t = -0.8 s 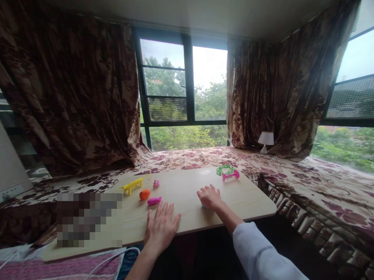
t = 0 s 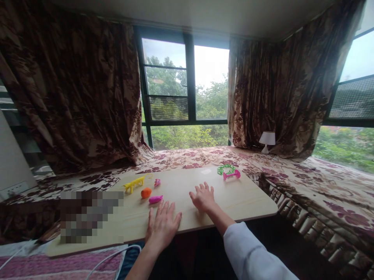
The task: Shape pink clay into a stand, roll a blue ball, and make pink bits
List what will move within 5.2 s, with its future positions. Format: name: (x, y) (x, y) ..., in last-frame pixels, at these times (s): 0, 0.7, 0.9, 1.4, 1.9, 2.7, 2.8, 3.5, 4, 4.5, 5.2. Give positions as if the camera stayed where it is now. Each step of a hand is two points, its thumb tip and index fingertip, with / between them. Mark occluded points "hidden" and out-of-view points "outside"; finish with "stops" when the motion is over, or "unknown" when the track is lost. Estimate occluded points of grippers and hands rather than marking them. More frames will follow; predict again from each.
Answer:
blue clay ball: hidden hidden hidden hidden (209, 206) hidden hidden hidden (208, 205) (201, 203) (186, 204)
left hand: (179, 214)/(175, 204) (179, 214)/(175, 204) (179, 214)/(175, 204) (179, 214)/(175, 204) (178, 214)/(175, 204) (179, 214)/(174, 204) (178, 214)/(174, 204) (180, 214)/(175, 204) (179, 214)/(175, 204) (179, 205)/(175, 198) (186, 205)/(188, 197)
right hand: (192, 193)/(195, 189) (200, 206)/(198, 196) (192, 205)/(193, 197) (189, 193)/(192, 192) (209, 197)/(206, 195) (190, 194)/(195, 190) (196, 195)/(199, 192) (187, 204)/(189, 196) (205, 196)/(205, 190) (198, 189)/(196, 185) (224, 188)/(219, 185)

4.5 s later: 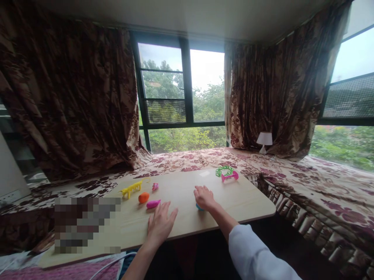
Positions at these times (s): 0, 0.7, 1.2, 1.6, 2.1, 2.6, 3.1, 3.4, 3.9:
blue clay ball: (200, 205) (182, 208) (174, 210) (174, 212) (174, 214) (173, 216) (176, 218) (177, 219) (181, 208)
left hand: (177, 208)/(173, 201) (184, 208)/(187, 200) (173, 204)/(178, 198) (189, 207)/(191, 206) (183, 219)/(182, 208) (176, 209)/(175, 203) (183, 203)/(182, 198) (183, 215)/(182, 206) (179, 192)/(186, 197)
right hand: (196, 191)/(195, 187) (222, 190)/(218, 187) (222, 192)/(217, 189) (220, 194)/(216, 191) (220, 195)/(216, 192) (220, 194)/(216, 192) (221, 194)/(217, 192) (220, 195)/(216, 193) (214, 195)/(209, 190)

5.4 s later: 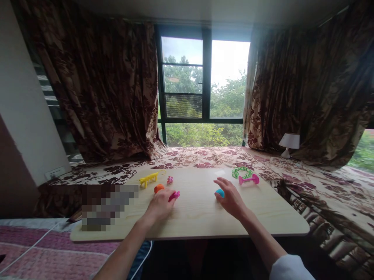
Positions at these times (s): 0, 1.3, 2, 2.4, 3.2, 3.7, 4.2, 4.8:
pink clay roll: (174, 196) hidden hidden hidden (193, 215) (192, 214) (192, 214) (193, 219)
left hand: (180, 197)/(181, 199) (208, 213)/(203, 202) (211, 212)/(204, 201) (209, 212)/(204, 200) (208, 227)/(202, 208) (214, 197)/(208, 191) (208, 224)/(205, 208) (209, 236)/(206, 215)
right hand: (216, 194)/(212, 181) (232, 194)/(227, 188) (233, 194)/(229, 188) stops

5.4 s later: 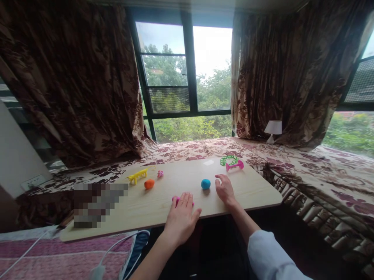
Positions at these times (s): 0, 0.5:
left hand: (199, 210)/(194, 196) (204, 194)/(195, 186)

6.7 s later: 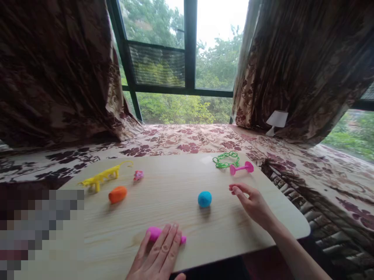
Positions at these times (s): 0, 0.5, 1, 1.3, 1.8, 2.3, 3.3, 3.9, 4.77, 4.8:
pink clay roll: (165, 236) (169, 257) (172, 248) (174, 240) (174, 239) (169, 250) (169, 236) (157, 263) hidden hidden
left hand: (182, 268)/(189, 234) outside/(187, 243) (197, 272)/(185, 229) (198, 255)/(186, 221) (163, 240)/(170, 223) (168, 251)/(173, 247) (132, 211)/(133, 199) (149, 230)/(159, 207) (192, 247)/(186, 217) (192, 259)/(187, 224)
right hand: (234, 187)/(229, 187) (251, 194)/(244, 192) (256, 197)/(246, 193) (256, 199)/(247, 196) (198, 248)/(186, 235) (172, 253)/(167, 249) (167, 239)/(164, 231) (170, 267)/(155, 270) (241, 208)/(237, 194) (241, 208)/(237, 194)

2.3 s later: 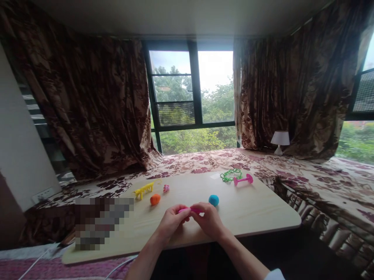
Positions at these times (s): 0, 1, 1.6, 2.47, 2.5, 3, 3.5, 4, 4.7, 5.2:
pink clay roll: (191, 211) (190, 211) (185, 220) hidden hidden hidden hidden hidden hidden (190, 231)
left hand: (190, 209)/(193, 213) (169, 197)/(169, 192) (180, 204)/(183, 196) (203, 216)/(200, 205) (203, 221)/(200, 208) (206, 204)/(199, 197) (205, 207)/(198, 199) (207, 224)/(202, 211) (207, 222)/(200, 208) (208, 227)/(202, 212)
right hand: (192, 212)/(190, 211) (189, 212)/(187, 208) (191, 224)/(184, 223) (236, 198)/(234, 191) (236, 198)/(234, 191) (236, 199)/(234, 193) stops

